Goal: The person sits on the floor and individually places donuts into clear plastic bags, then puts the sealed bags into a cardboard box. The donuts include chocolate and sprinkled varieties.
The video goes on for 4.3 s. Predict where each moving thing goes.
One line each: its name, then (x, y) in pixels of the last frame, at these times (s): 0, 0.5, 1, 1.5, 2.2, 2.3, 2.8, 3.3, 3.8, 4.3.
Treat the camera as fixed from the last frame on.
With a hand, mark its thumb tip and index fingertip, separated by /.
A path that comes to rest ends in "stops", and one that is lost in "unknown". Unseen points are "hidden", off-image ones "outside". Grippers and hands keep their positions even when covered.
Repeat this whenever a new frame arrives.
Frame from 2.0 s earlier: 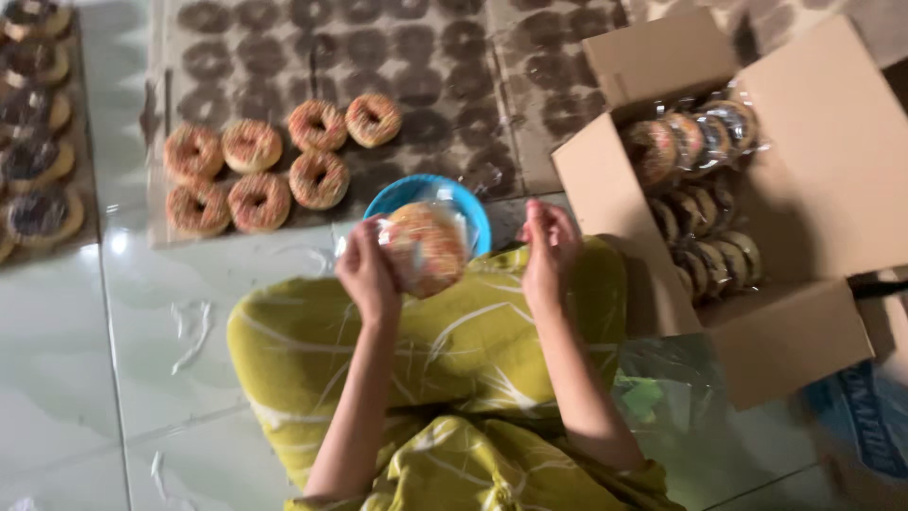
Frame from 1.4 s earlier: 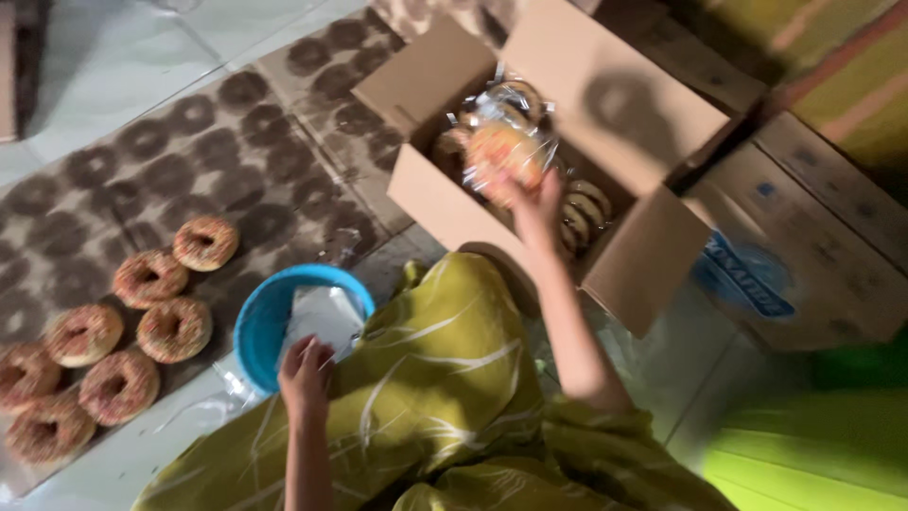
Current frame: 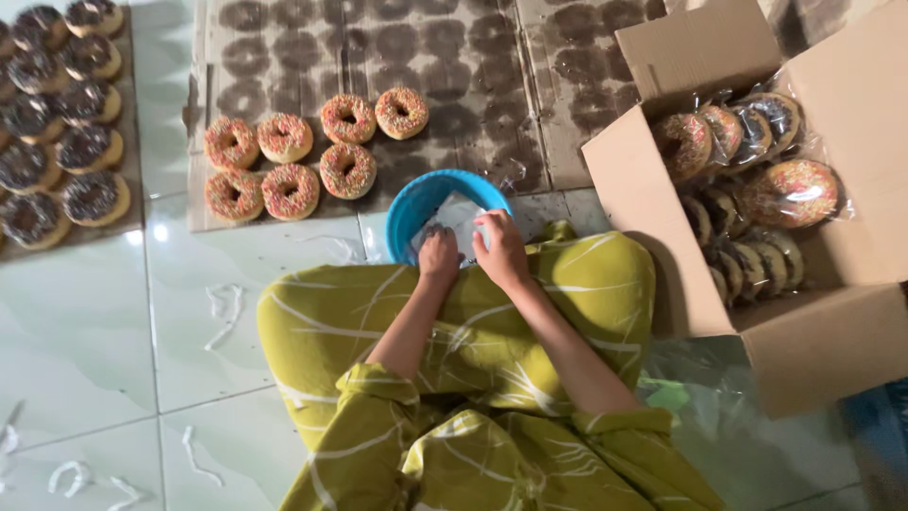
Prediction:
clear plastic bag: (457, 224) (441, 222) (452, 216) (469, 221) (464, 237) (464, 237) (480, 231) (439, 244) (412, 271) (435, 244)
left hand: (460, 256)/(449, 237) (428, 228)/(423, 229) (452, 239)/(435, 238) (472, 225)/(467, 192) (456, 209)/(453, 201) (451, 205)/(449, 209) (459, 215)/(453, 208) (456, 228)/(471, 237) (429, 224)/(461, 219) (396, 215)/(422, 195)
right hand: (475, 234)/(477, 223) (455, 244)/(480, 225) (502, 212)/(504, 209) (489, 218)/(489, 212) (486, 225)/(486, 211) (491, 221)/(490, 215) (497, 207)/(510, 235) (486, 244)/(438, 269) (446, 236)/(392, 232) (388, 271)/(391, 213)

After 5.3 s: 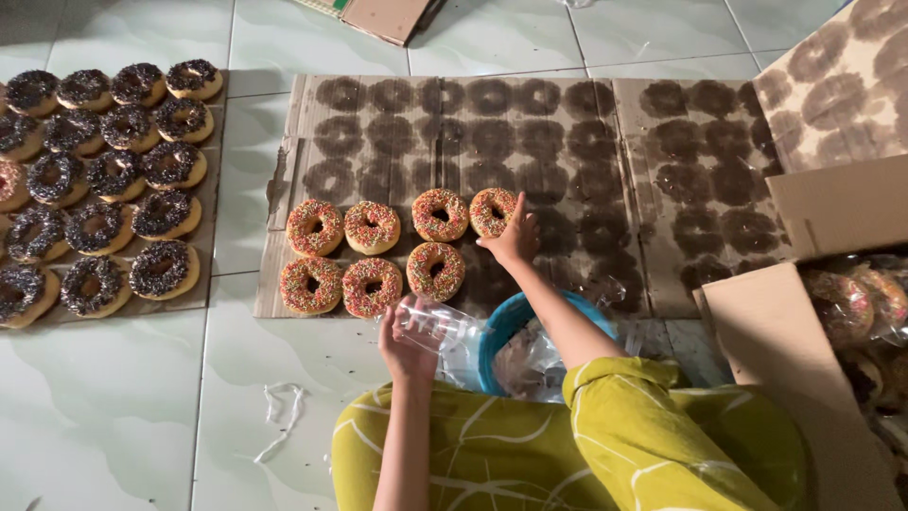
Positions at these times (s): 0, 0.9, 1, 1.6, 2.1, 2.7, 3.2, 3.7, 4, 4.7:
sprinkled donut: (494, 213) (549, 350) (552, 352) (555, 377) (552, 353) (560, 353) (549, 369) (547, 373) (505, 359) (578, 409)
clear plastic bag: (437, 332) (467, 326) (476, 334) (548, 365) (558, 365) (559, 352) (548, 384) (550, 391) (506, 362) (574, 395)
left hand: (386, 310)/(407, 298) (405, 329)/(428, 312) (421, 332)/(439, 310) (517, 353)/(503, 320) (549, 362)/(552, 342) (536, 364)/(518, 342) (487, 361)/(552, 334) (493, 349)/(544, 335) (448, 351)/(504, 324) (526, 357)/(530, 352)
right hand: (480, 244)/(525, 193) (593, 370)/(597, 304) (586, 371)/(603, 306) (571, 423)/(630, 363) (583, 405)/(642, 356) (601, 385)/(596, 386) (564, 458)/(558, 435) (557, 493)/(560, 491) (608, 431)/(608, 429) (605, 377)/(607, 379)

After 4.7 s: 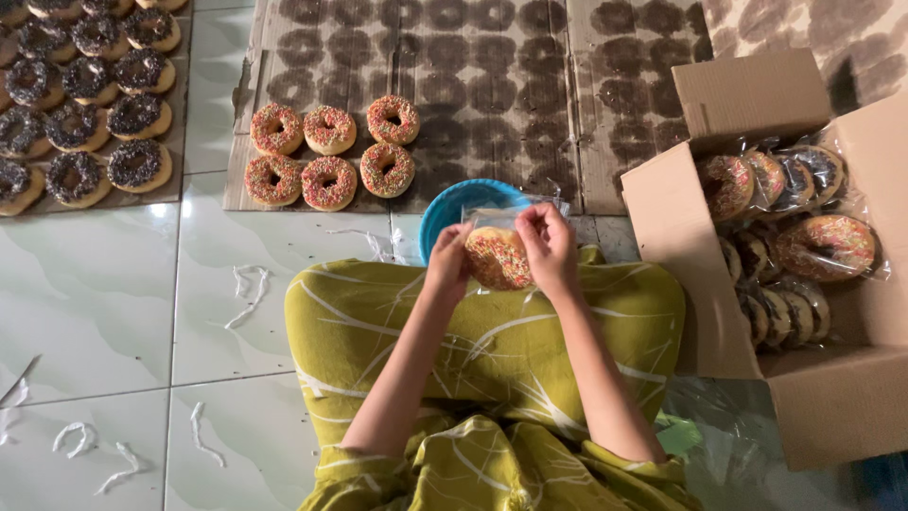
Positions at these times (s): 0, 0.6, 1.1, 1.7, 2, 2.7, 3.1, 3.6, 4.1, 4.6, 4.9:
sprinkled donut: (499, 257) (503, 256) (488, 243) (509, 247) (512, 254) (499, 221) (806, 209) (782, 231) (801, 245) stops
clear plastic bag: (499, 250) (504, 242) (490, 237) (506, 241) (513, 248) (499, 220) (810, 205) (782, 231) (801, 245) stops
clear plastic bag: hidden hidden hidden hidden hidden hidden (493, 237) (496, 233) (489, 233) (506, 216) (523, 208)
left hand: (464, 225)/(470, 225) (462, 217)/(465, 219) (448, 207)/(445, 210) (450, 210)/(446, 214) (469, 217)/(487, 204) (441, 214)/(451, 202) (467, 243)/(457, 223) (469, 256)/(463, 238) (461, 254)/(461, 258) (469, 257)/(464, 246) (466, 250)/(462, 245)
right hand: (518, 222)/(520, 224) (537, 226)/(532, 217) (529, 231)/(521, 218) (551, 213)/(545, 216) (550, 212)/(545, 214) (516, 234)/(510, 219) (781, 217)/(818, 212) (775, 229)/(807, 215) (702, 189)/(723, 184) (518, 220)/(528, 212) (545, 214)/(554, 198)

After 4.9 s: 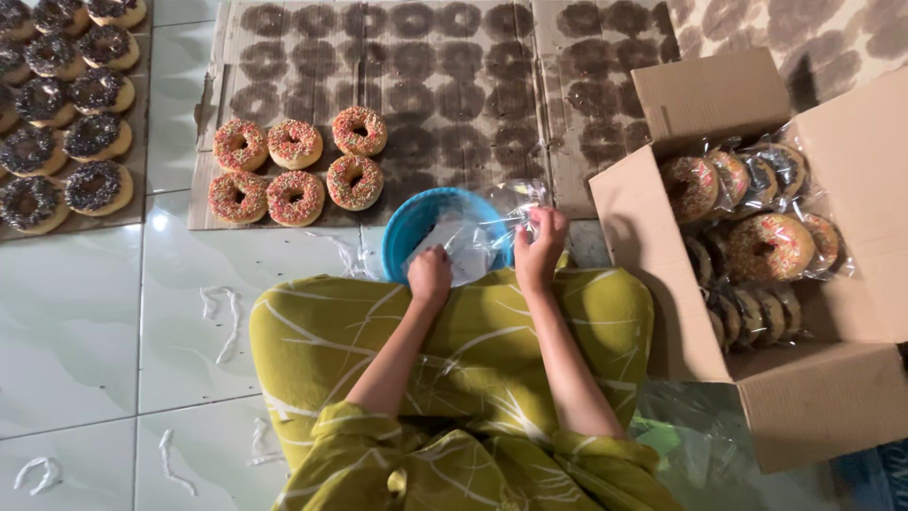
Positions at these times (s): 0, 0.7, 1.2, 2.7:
clear plastic bag: (499, 220) (483, 234) (477, 252) (448, 244)
left hand: (447, 262)/(443, 258) (487, 242)/(475, 201) (465, 226)/(465, 230) (458, 251)/(471, 240)
right hand: (522, 225)/(529, 210) (511, 241)/(512, 201) (498, 247)/(496, 235) (460, 251)/(431, 230)

